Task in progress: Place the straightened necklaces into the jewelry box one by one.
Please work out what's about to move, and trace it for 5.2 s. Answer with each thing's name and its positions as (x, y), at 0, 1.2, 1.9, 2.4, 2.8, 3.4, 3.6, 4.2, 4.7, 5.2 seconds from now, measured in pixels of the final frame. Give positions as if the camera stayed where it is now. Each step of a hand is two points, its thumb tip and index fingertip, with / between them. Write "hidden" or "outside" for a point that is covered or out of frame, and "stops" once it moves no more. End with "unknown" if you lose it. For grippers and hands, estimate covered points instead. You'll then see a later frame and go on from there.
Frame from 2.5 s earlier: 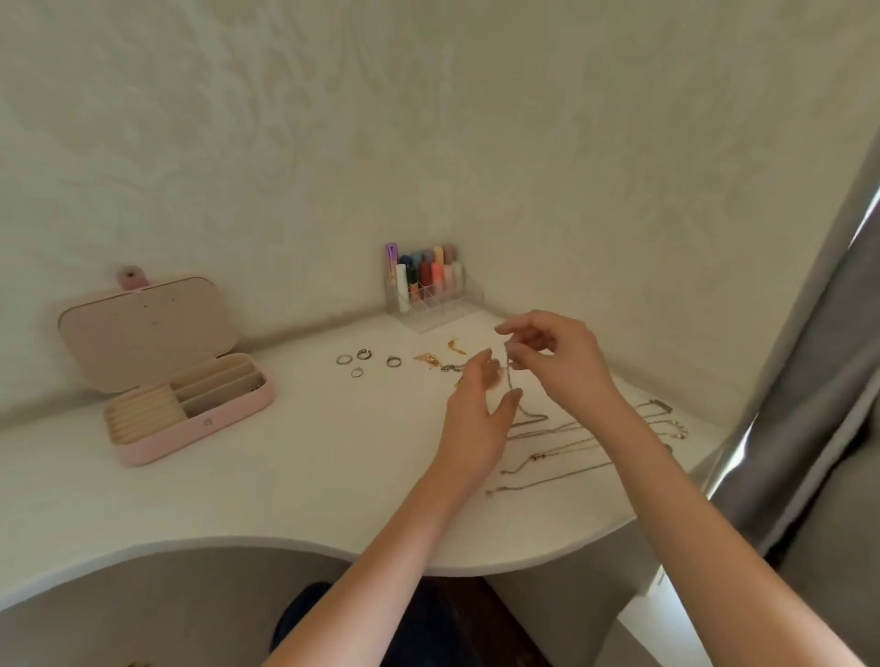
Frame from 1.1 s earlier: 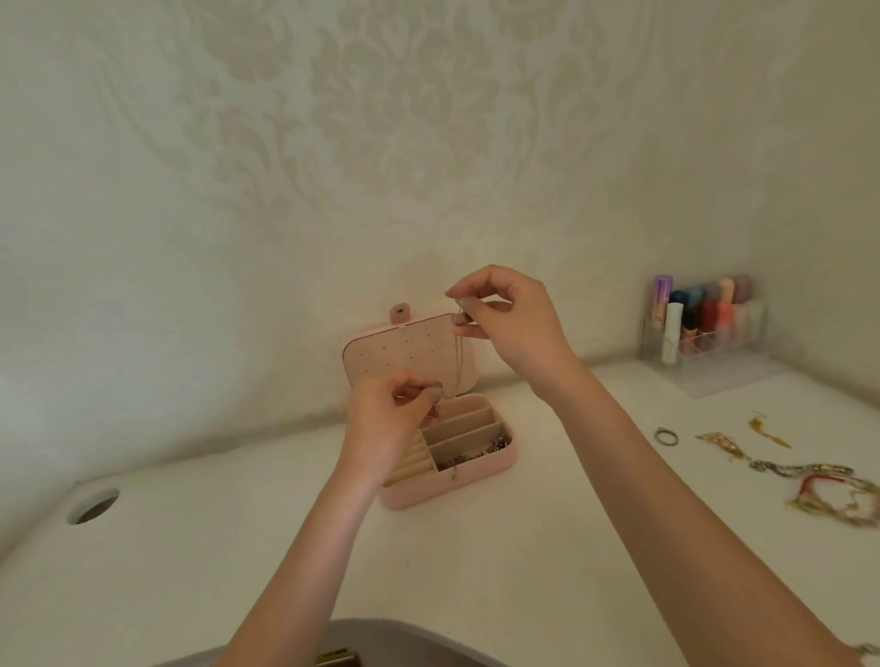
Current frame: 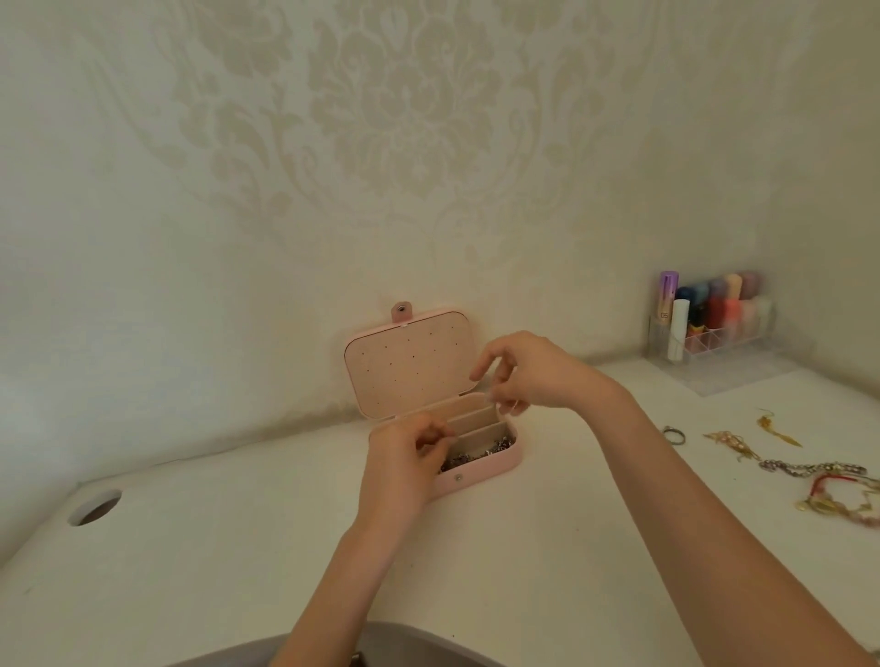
silver double-strand chain necklace: outside outside outside outside (876, 595) (797, 513) (709, 478) (514, 369) (477, 381) (482, 409)
left hand: (448, 441)/(459, 440) outside outside outside (873, 481)/outside (790, 505)/(844, 529) (688, 492)/(726, 512) (449, 381)/(468, 390) (453, 416)/(474, 397) (463, 410)/(464, 406)
right hand: (495, 397)/(478, 381) outside outside outside outside/(864, 463) outside/(860, 400) (830, 344)/(790, 362) (524, 284)/(507, 295) (474, 301)/(460, 316) (517, 370)/(512, 379)

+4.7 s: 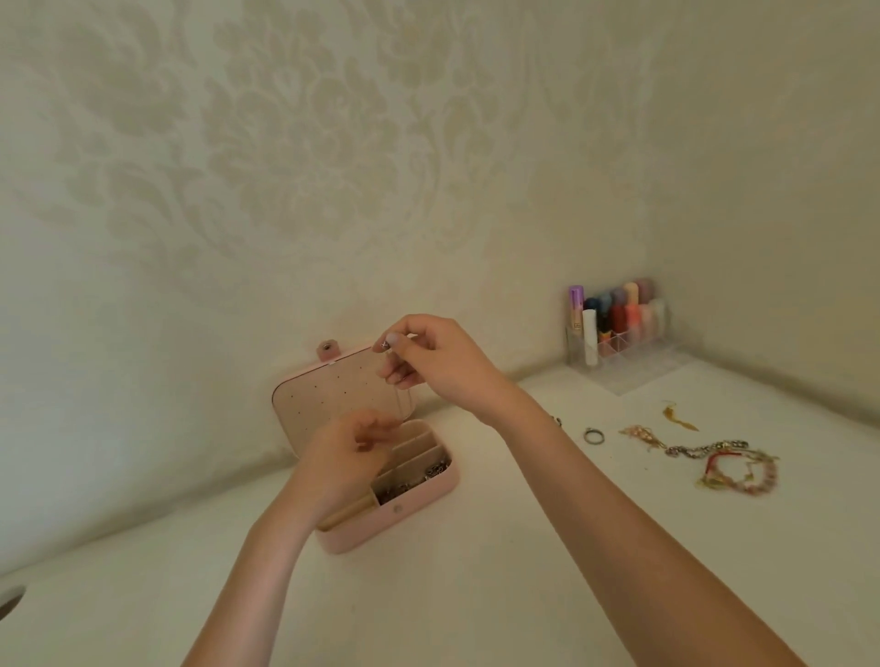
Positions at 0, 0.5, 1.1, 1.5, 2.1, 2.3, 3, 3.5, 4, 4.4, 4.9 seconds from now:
silver double-strand chain necklace: (408, 410) (418, 436) (418, 467) hidden hidden hidden hidden hidden hidden hidden hidden
gold beaded necklace: outside outside outside outside outside hidden hidden (744, 594) (467, 489) (412, 403) (400, 393)
left hand: (387, 447)/(405, 427) (395, 441)/(395, 437) (392, 481)/(400, 475) (450, 466)/(468, 469) outside outside outside (666, 415)/(692, 457) (470, 407)/(498, 403) (405, 457)/(422, 464) (365, 414)/(377, 414)
right hand: (391, 334)/(378, 350) (445, 394)/(442, 403) (431, 441)/(435, 436) (496, 431)/(500, 432) outside outside outside/(863, 452) (677, 414)/(658, 430) (490, 363)/(488, 364) (430, 328)/(424, 318) (409, 329)/(400, 312)

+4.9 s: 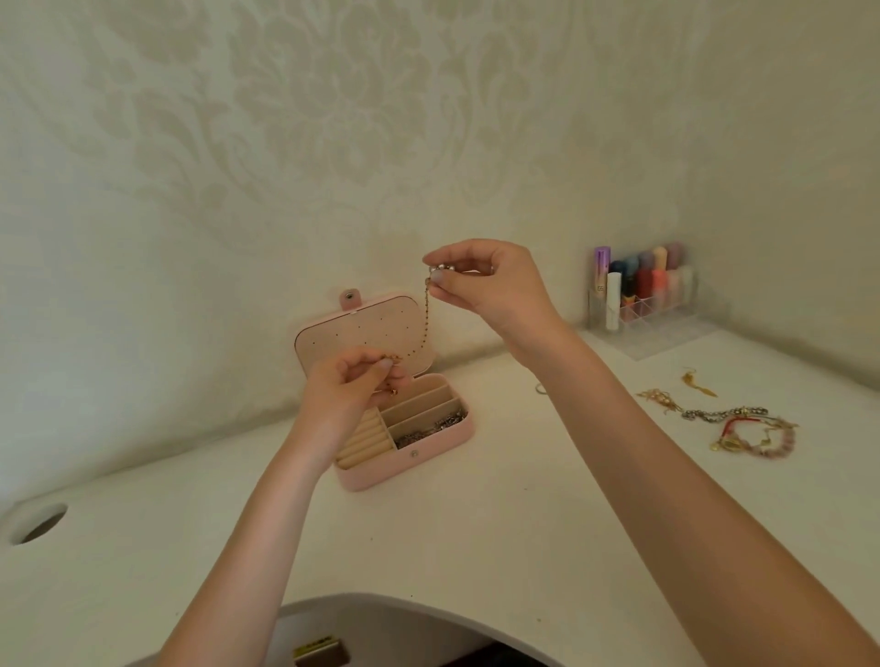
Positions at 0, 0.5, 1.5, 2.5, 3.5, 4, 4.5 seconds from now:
gold beaded necklace: (424, 341) (417, 366) (436, 420) hidden hidden hidden hidden
thin silver necklace: outside outside outside outside outside outside (560, 375)
left hand: (386, 361)/(398, 363) (396, 413)/(413, 405) (400, 432)/(414, 420) outside (869, 579)/outside outside (524, 439)/(540, 445)
right hand: (434, 278)/(427, 260) (417, 324)/(406, 312) (456, 390)/(451, 391) outside outside outside (634, 252)/(618, 235)

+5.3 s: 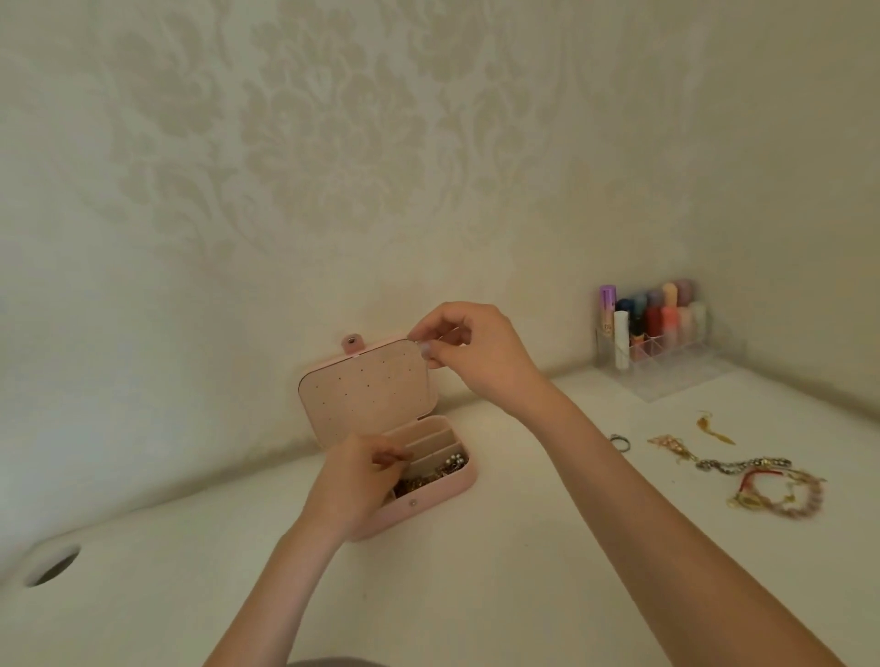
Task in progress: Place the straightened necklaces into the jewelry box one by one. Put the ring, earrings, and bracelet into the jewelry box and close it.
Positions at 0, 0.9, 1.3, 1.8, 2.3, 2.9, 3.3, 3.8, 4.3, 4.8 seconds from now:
pink jewelry box: (390, 437) (390, 437) (389, 448) (418, 531) (441, 549) (451, 528) (448, 527) (435, 510) (447, 516) (449, 516)
thin silver necklace: (426, 413) (424, 460) hidden hidden hidden hidden hidden hidden hidden hidden
small silver ring: (571, 456) (571, 456) (571, 456) (571, 456) (571, 456) (452, 479) hidden hidden hidden hidden
silver band ring: (619, 443) (619, 443) (619, 443) (619, 443) (619, 443) (619, 443) (612, 444) (602, 445) (465, 500) (468, 522)
left hand: (397, 463)/(418, 453) (399, 463)/(408, 456) (397, 469)/(388, 438) (398, 575)/(417, 487) (394, 523)/(406, 489) (420, 462)/(383, 427) (397, 460)/(384, 436) (375, 449)/(379, 423) (395, 480)/(399, 420) (397, 481)/(403, 420)
right hand: (430, 348)/(415, 338) (444, 440)/(437, 425) (467, 437)/(442, 431) (514, 509)/(460, 482) (583, 443)/(575, 416) (452, 480)/(453, 469) (563, 423)/(543, 411) (617, 442)/(599, 432) (484, 493)/(465, 464) (565, 444)/(557, 419)

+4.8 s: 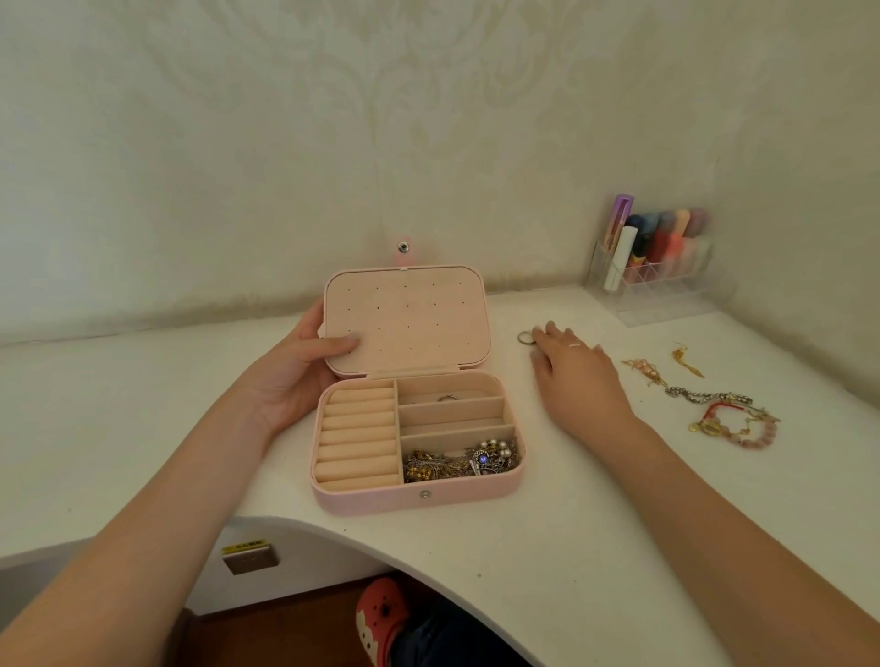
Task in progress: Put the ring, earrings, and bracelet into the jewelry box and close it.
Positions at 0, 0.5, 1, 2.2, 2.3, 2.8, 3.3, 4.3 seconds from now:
pink jewelry box: (413, 399) (412, 399) (412, 398) (412, 399) (413, 400) (431, 398) (476, 417) (506, 444)
dark patterned open ring: (553, 338) (552, 339) (466, 381) (472, 399) stops
thin silver ring: (527, 338) (527, 338) hidden (442, 370) (435, 382) (452, 399) (452, 399) hidden
gold dangling earring: (686, 362) (686, 362) (686, 362) (686, 362) (686, 362) (686, 362) (686, 362) (567, 343)
left hand: (364, 352)/(374, 294) (362, 353)/(373, 295) (362, 353)/(373, 294) (368, 352)/(374, 296) (369, 352)/(373, 297) (386, 353)/(379, 302) (431, 359)/(425, 321) (493, 319)/(496, 306)
right hand: (541, 352)/(536, 327) (558, 339)/(544, 303) (468, 377)/(458, 349) (449, 380)/(437, 341) (446, 381)/(432, 338) (650, 338)/(651, 334) (714, 326)/(702, 326) (569, 328)/(561, 324)

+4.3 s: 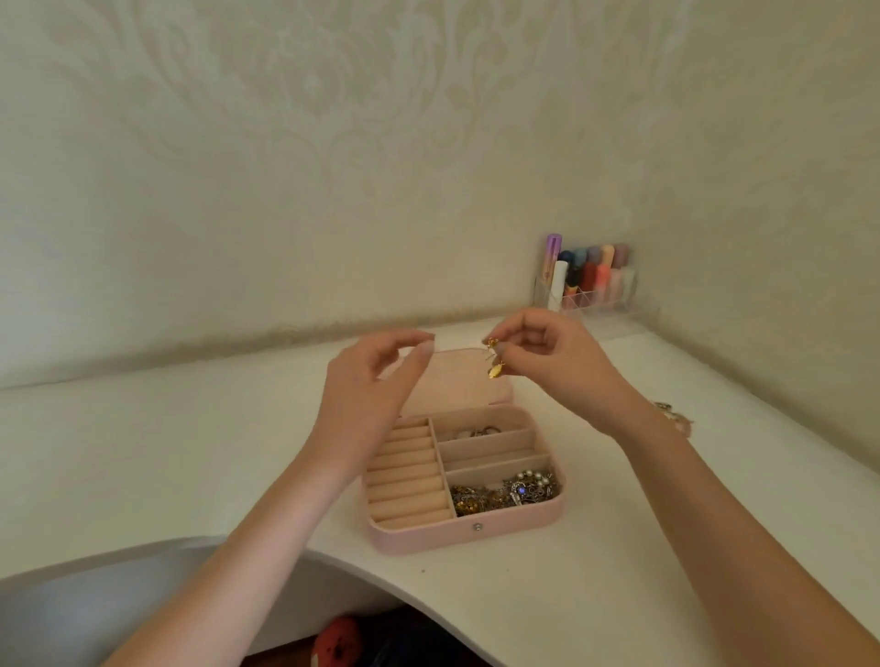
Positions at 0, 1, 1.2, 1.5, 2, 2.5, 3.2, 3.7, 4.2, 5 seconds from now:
gold dangling earring: (495, 362) (415, 403) (402, 417) (399, 431) (403, 435) (407, 436) (409, 441) (416, 434) (419, 434) (418, 456)
left hand: (429, 344)/(432, 333) (395, 396)/(392, 392) (382, 404)/(386, 403) (382, 417)/(388, 418) (391, 420)/(401, 419) (394, 421)/(400, 416) (391, 425)/(399, 423) (397, 419)/(406, 422) (398, 417)/(407, 419) (402, 393)/(417, 396)
right hand: (499, 349)/(490, 346) (435, 409)/(423, 395) (420, 426)/(413, 417) (417, 436)/(405, 438) (415, 440)/(403, 440) (415, 443)/(403, 441) (419, 448)/(404, 437) (426, 447)/(406, 435) (424, 446)/(406, 434) (537, 334)/(532, 332)

